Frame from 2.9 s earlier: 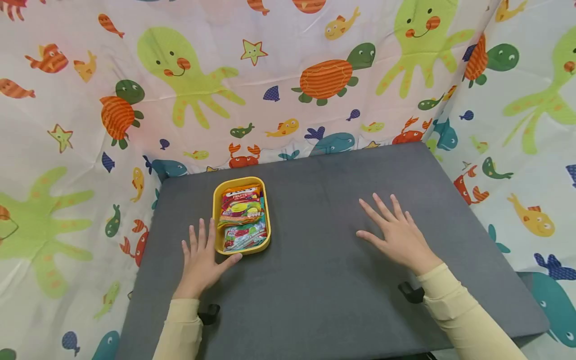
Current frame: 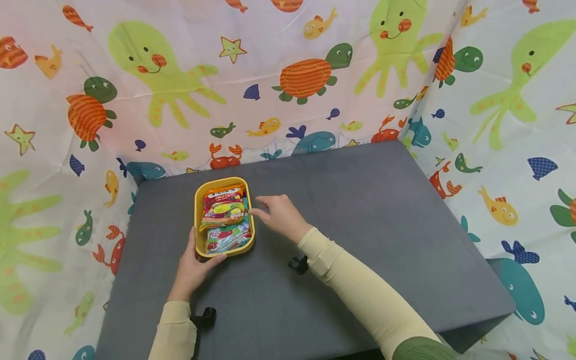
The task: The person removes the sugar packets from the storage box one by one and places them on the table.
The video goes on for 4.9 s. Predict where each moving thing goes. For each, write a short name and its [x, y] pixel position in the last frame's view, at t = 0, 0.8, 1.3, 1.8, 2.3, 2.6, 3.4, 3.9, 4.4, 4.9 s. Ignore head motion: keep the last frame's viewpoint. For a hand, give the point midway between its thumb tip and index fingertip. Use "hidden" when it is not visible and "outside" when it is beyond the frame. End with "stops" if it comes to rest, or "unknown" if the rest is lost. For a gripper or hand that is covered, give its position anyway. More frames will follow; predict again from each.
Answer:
orange Fox's Fruits candy packet: [223, 207] [223, 207] [222, 207] [221, 207] [221, 207] [221, 206] [223, 204] [228, 200] [238, 190] [253, 183]
right hand: [256, 206] [236, 209] [234, 217] [234, 214] [238, 203] [233, 205] [237, 203] [246, 194] [255, 186] [271, 179]

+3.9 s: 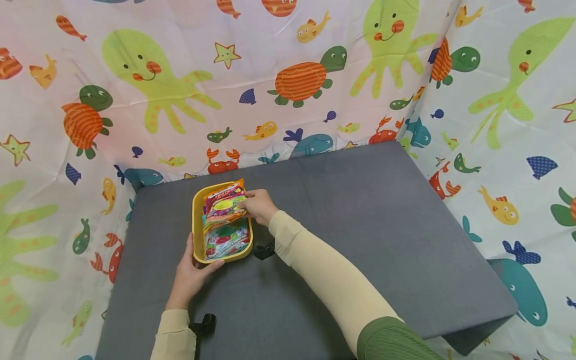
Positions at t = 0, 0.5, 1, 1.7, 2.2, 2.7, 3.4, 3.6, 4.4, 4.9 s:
orange Fox's Fruits candy packet: [225, 204] [235, 194] [250, 187] [274, 188] [281, 197] stops
right hand: [243, 198] [252, 190] [268, 183] [292, 185] [297, 195] [297, 197] [301, 201] [300, 197] [251, 202] [228, 220]

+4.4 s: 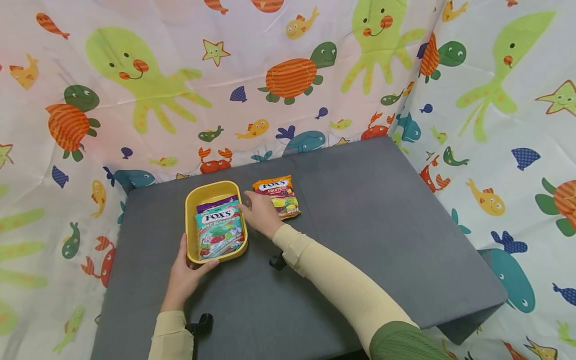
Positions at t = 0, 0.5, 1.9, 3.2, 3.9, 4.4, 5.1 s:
teal Fox's candy packet: [220, 231] [220, 231] [215, 231] [211, 231] [215, 223] [230, 215] [258, 202]
right hand: [244, 200] [221, 219] [226, 222] [223, 223] [228, 216] [246, 206] [275, 193]

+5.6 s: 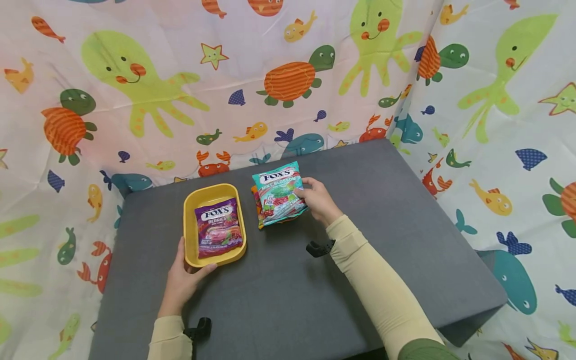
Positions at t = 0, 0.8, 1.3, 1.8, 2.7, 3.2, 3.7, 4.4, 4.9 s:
teal Fox's candy packet: [280, 194] [309, 184] [313, 187] stops
right hand: [297, 184] [327, 177] [331, 181] [331, 184] [313, 175] [281, 173] [240, 187] [221, 213] [221, 218]

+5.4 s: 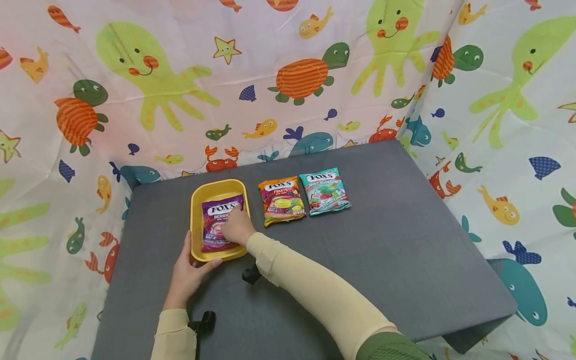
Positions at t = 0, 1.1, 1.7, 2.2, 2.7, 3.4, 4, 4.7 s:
purple Fox's Berries candy packet: [221, 223] [218, 226] [220, 226] [219, 217] [225, 213] [264, 224] [282, 241] [290, 253]
right hand: [232, 218] [227, 219] [231, 219] [234, 207] [244, 201] [279, 211] [297, 228] [304, 242]

